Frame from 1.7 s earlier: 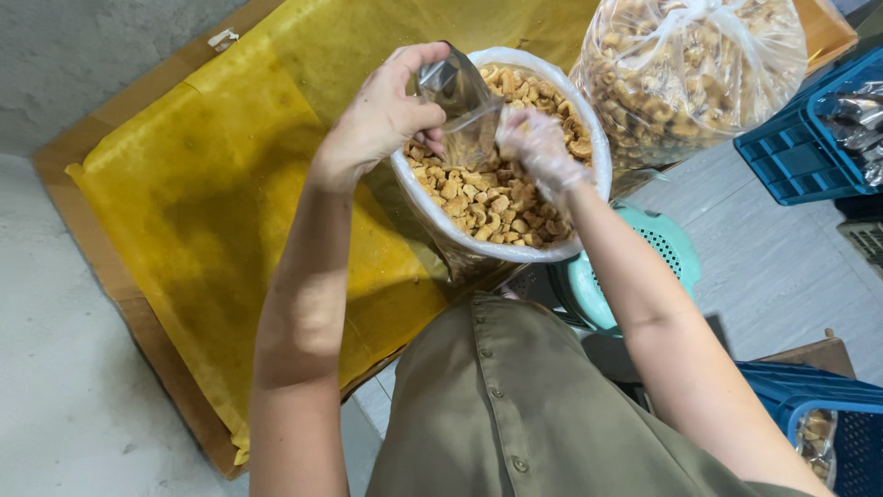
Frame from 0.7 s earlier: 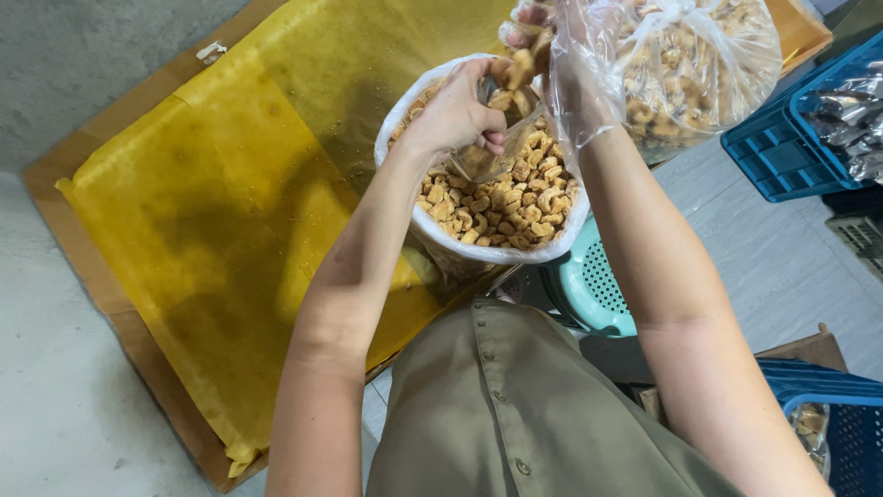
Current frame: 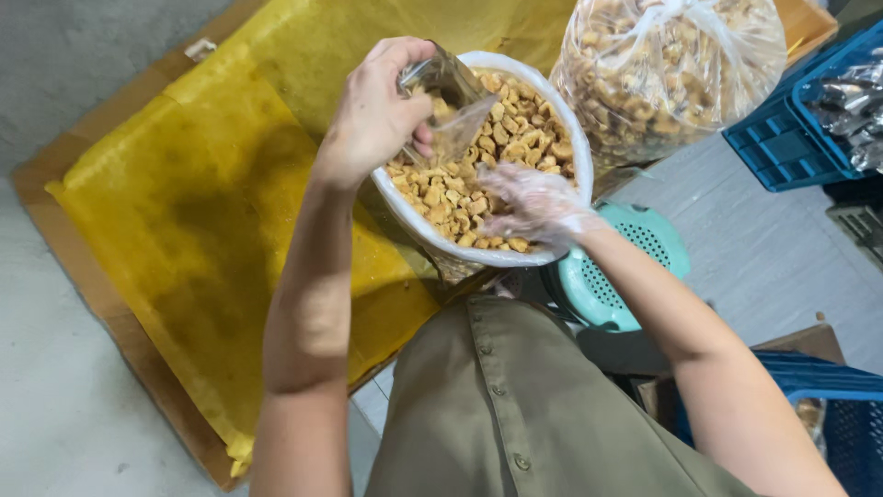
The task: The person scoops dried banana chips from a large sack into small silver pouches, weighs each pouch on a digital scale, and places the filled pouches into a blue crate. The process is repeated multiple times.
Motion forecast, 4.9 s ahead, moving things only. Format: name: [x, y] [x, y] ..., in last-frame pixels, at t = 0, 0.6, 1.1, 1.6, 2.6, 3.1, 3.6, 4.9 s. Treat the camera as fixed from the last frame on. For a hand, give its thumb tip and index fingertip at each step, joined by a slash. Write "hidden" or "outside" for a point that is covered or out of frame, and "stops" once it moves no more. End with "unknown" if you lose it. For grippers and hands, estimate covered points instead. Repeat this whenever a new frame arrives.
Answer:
clear and silver stand-up pouch: [450, 105] [452, 107] [443, 104] [458, 123] [495, 124] [470, 121] [479, 128] [455, 144]
handful of banana chips: hidden hidden [482, 212] [554, 82] [508, 72] hidden hidden hidden
left hand: [423, 104]/[437, 54] [422, 105]/[434, 56] [411, 111]/[423, 48] [441, 131]/[450, 69] [485, 120]/[486, 73] [448, 116]/[465, 66] [469, 115]/[478, 72] [424, 129]/[447, 92]
right hand: [485, 224]/[479, 178] [478, 240]/[451, 194] [482, 208]/[464, 191] [541, 85]/[523, 68] [512, 25]/[509, 9] [549, 71]/[544, 75] [526, 219]/[516, 197] [562, 119]/[553, 97]

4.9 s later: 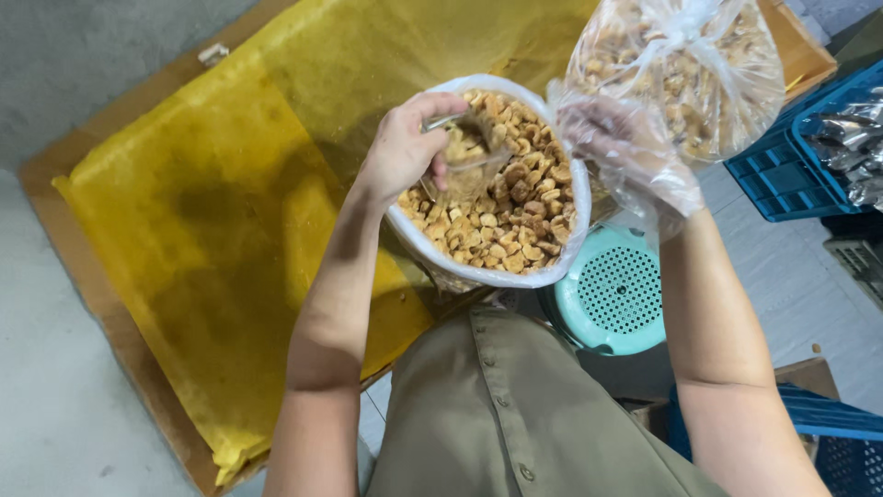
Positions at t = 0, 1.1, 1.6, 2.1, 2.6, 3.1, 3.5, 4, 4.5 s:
clear and silver stand-up pouch: [465, 155] [841, 463] outside outside outside outside outside outside [678, 492]
left hand: [436, 140]/[459, 104] [866, 450]/outside outside outside outside outside outside [750, 462]/[754, 436] [743, 462]/[738, 446]
right hand: [571, 133]/[563, 112] outside outside outside outside outside outside [785, 495]/[765, 470] [761, 490]/[741, 469]

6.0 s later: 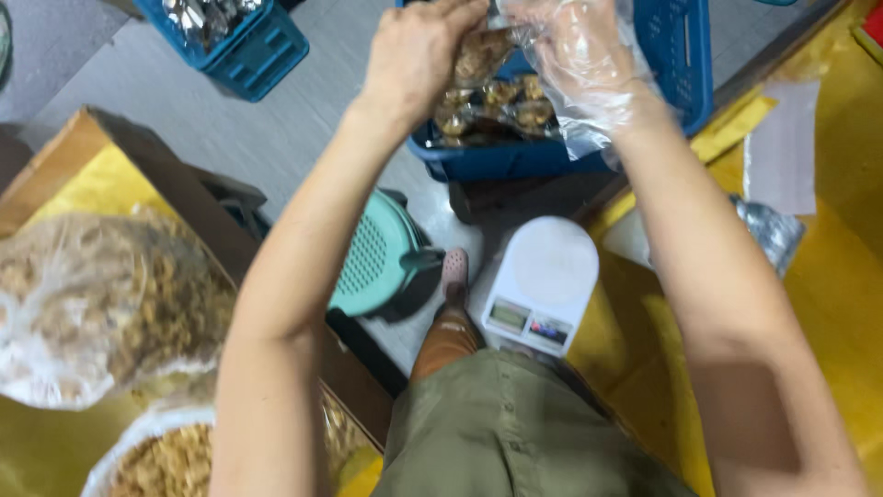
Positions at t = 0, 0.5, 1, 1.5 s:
clear and silver stand-up pouch: [480, 50] [487, 91] [487, 100] hidden
left hand: [466, 37]/[482, 11] [475, 101]/[474, 87] [477, 80]/[473, 72] [657, 194]/[637, 154]
right hand: [542, 42]/[515, 12] [504, 85]/[495, 74] [519, 83]/[516, 60] [654, 124]/[650, 100]

